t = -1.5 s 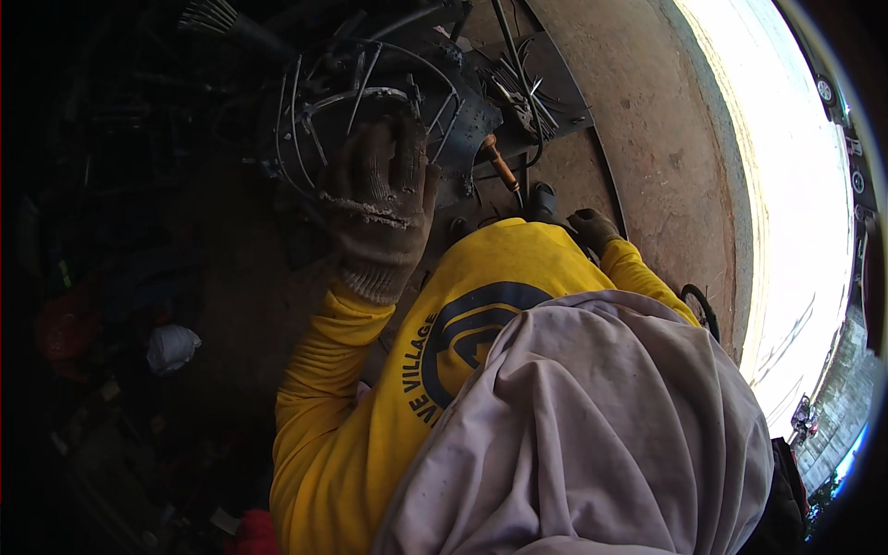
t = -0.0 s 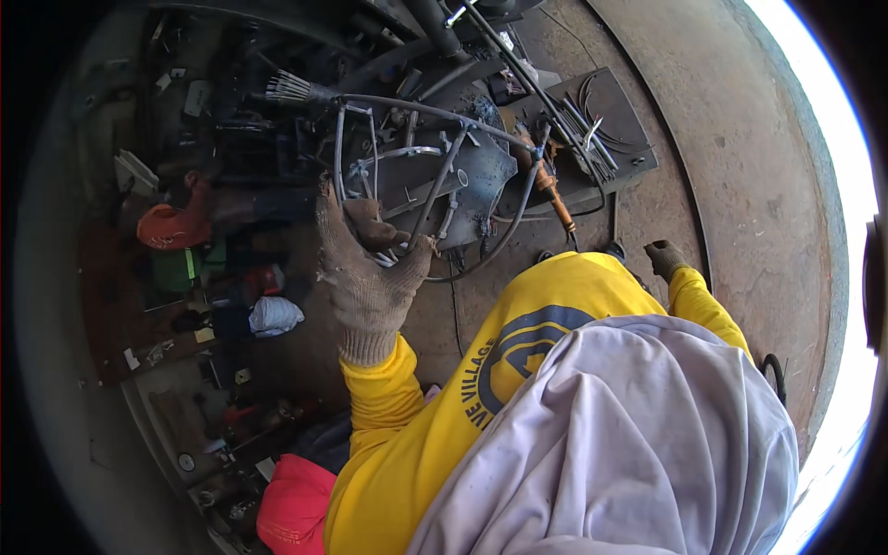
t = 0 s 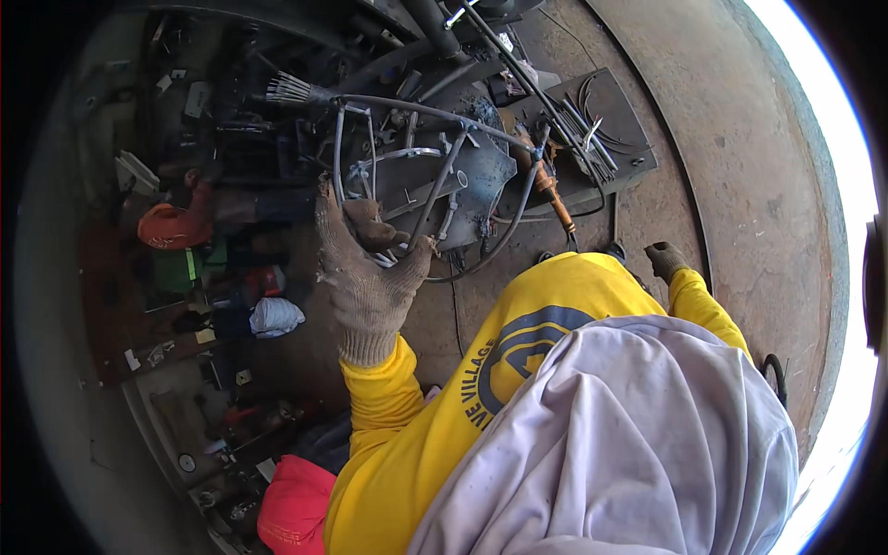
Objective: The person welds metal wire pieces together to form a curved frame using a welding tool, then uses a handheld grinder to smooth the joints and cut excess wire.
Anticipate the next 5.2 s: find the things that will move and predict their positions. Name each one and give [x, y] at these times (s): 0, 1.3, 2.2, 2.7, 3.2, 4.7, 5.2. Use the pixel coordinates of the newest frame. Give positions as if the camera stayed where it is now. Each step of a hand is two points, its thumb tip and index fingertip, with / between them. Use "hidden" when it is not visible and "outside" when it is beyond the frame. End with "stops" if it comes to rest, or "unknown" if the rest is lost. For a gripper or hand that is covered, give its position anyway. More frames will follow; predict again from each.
curved welded wire frame: [433, 183] [424, 173] [417, 158] [416, 158] [428, 154] stops
left hand: [430, 239]/[336, 181] [422, 239]/[337, 181] [442, 227]/[402, 171] [438, 227]/[419, 177] [448, 212]/[415, 152] [442, 188]/[403, 129] [438, 196]/[405, 145]
right hand: [645, 247]/[650, 249] [644, 265]/[649, 268] [643, 262]/[648, 266] [643, 259]/[648, 261] [641, 257]/[646, 260] [639, 261]/[644, 264] [628, 263]/[634, 262]

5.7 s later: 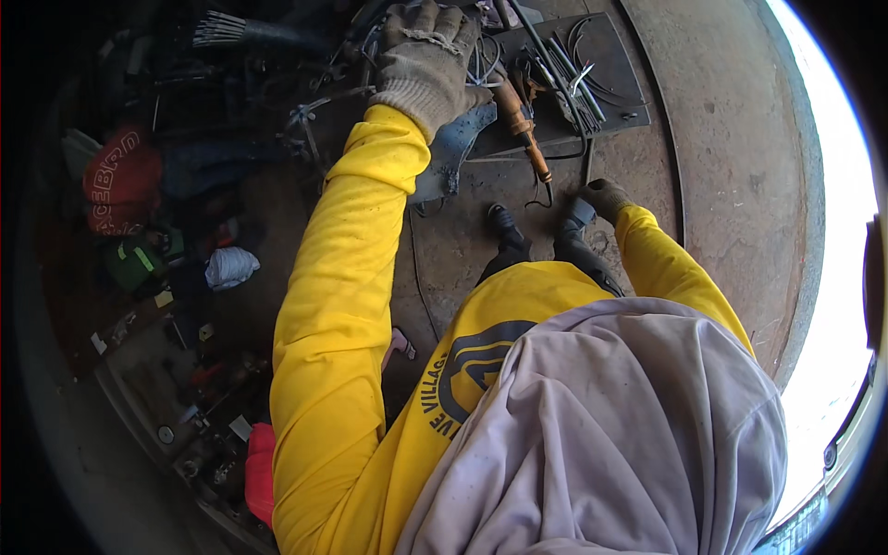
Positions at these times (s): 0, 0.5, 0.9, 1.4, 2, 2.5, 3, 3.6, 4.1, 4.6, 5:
curved welded wire frame: [430, 49] [445, 48] [491, 61] [521, 93] [522, 112] [525, 187] [650, 152] [407, 60] [399, 71] stops
orange angle grinder: [512, 108] [512, 108] [512, 108] [512, 108] [512, 108] [512, 108] [512, 108] [512, 108] [512, 108] [511, 102] [523, 161]
left hand: [478, 73]/[465, 12] [431, 39]/[435, 9] [449, 50]/[471, 41] [531, 170]/[514, 160] [500, 147]/[499, 137] [500, 219]/[509, 213] [603, 199]/[590, 139] [419, 120]/[425, 43] [421, 138]/[419, 65] [434, 219]/[433, 185] [433, 259]/[439, 235]
right hand: [580, 185]/[588, 185] [606, 243]/[609, 247] [600, 223]/[604, 225] [619, 255]/[621, 258] [657, 260]/[662, 261] [638, 243]/[643, 243] [632, 262]/[636, 269] [596, 245]/[603, 245] [555, 196]/[574, 193] [521, 162]/[537, 156] [540, 232]/[554, 233]

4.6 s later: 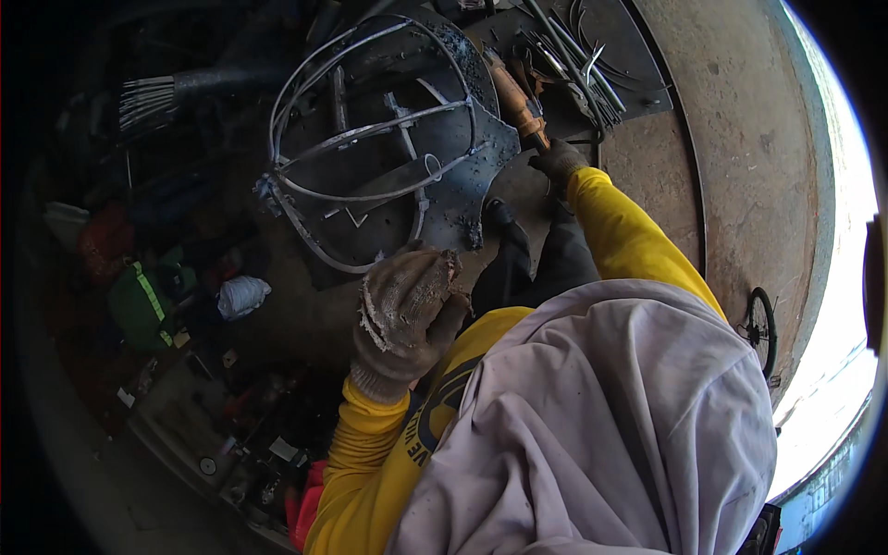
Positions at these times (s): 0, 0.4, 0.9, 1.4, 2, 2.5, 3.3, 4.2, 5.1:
curved welded wire frame: [372, 111] [372, 111] [372, 111] [372, 111] [372, 111] [372, 111] [372, 111] [378, 80] [441, 29]
orange angle grinder: [515, 103] [548, 179] [630, 340] [475, 437] [501, 351] [474, 335] [542, 384] [689, 253] [662, 246]
left hand: [459, 293]/[454, 260] [463, 331]/[469, 311] [630, 326]/[640, 252] [547, 359]/[597, 267] [615, 351]/[634, 264] [581, 339]/[594, 255] [610, 364]/[642, 306] [362, 57]/[313, 15] [373, 48]/outside
right hand: [529, 163]/[544, 151] [563, 243]/[577, 239] [597, 294]/[622, 289] [531, 358]/[540, 311] [576, 339]/[579, 303] [566, 326]/[572, 285] [579, 283]/[619, 211] [673, 196]/[683, 157] [627, 207]/[639, 162]

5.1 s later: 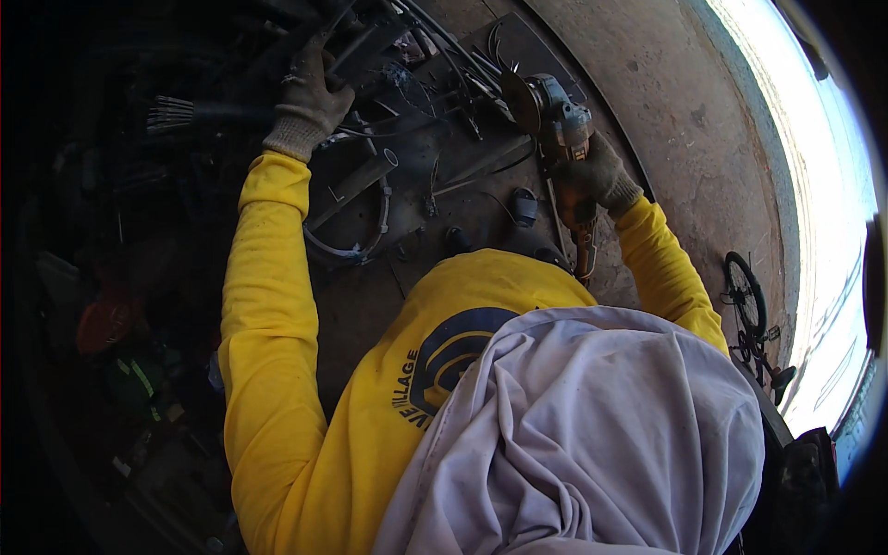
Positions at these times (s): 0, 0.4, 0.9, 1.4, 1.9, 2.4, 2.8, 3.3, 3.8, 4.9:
curved welded wire frame: [388, 69] [405, 68] stops
orange angle grinder: [569, 160] [561, 163] [553, 159] [555, 158] [550, 159] [547, 157] stops
left hand: [343, 84]/[329, 32] [358, 72]/[334, 27] [354, 78]/[330, 34] stops
right hand: [551, 166]/[554, 134] [541, 167]/[547, 136] [534, 166]/[540, 138] [534, 168]/[542, 136] [531, 168]/[539, 139] [529, 168]/[537, 133] stops

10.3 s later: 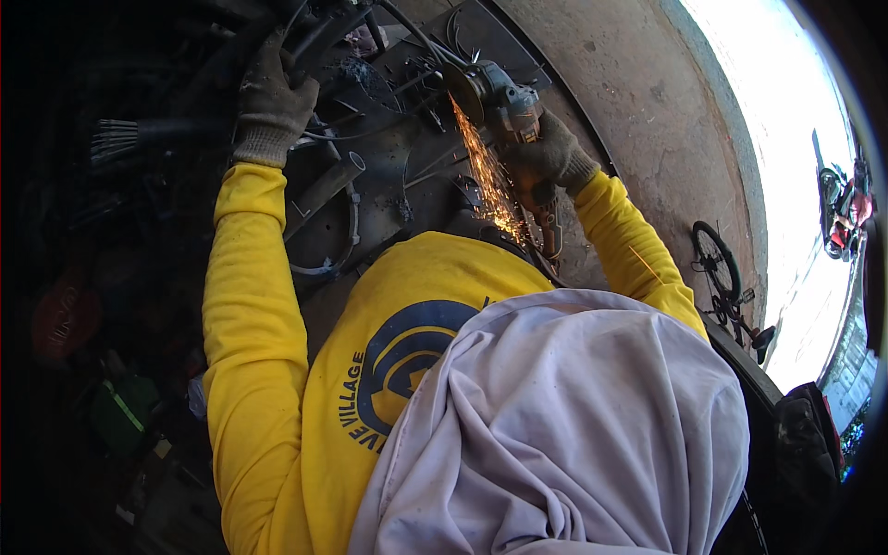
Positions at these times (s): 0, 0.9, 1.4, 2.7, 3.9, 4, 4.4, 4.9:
curved welded wire frame: [364, 69] [365, 68] [371, 69] [386, 68] [334, 108] [344, 106] [398, 128] [408, 178]
orange angle grinder: [519, 137] [514, 150] [541, 167] [582, 219] [572, 152] [569, 150] [564, 165] [539, 172]
left hand: [301, 76]/[282, 34] [302, 74]/[284, 29] [308, 65]/[311, 42] [368, 78]/[332, 25] [294, 161]/[297, 79] [303, 157]/[306, 82] [352, 146]/[352, 79] [358, 195]/[348, 114]
right hand: [501, 149]/[505, 113] [497, 162]/[503, 124] [523, 174]/[533, 144] [564, 216]/[579, 194] [557, 157]/[562, 129] [553, 155]/[559, 127] [544, 171]/[553, 140] [519, 185]/[528, 140]

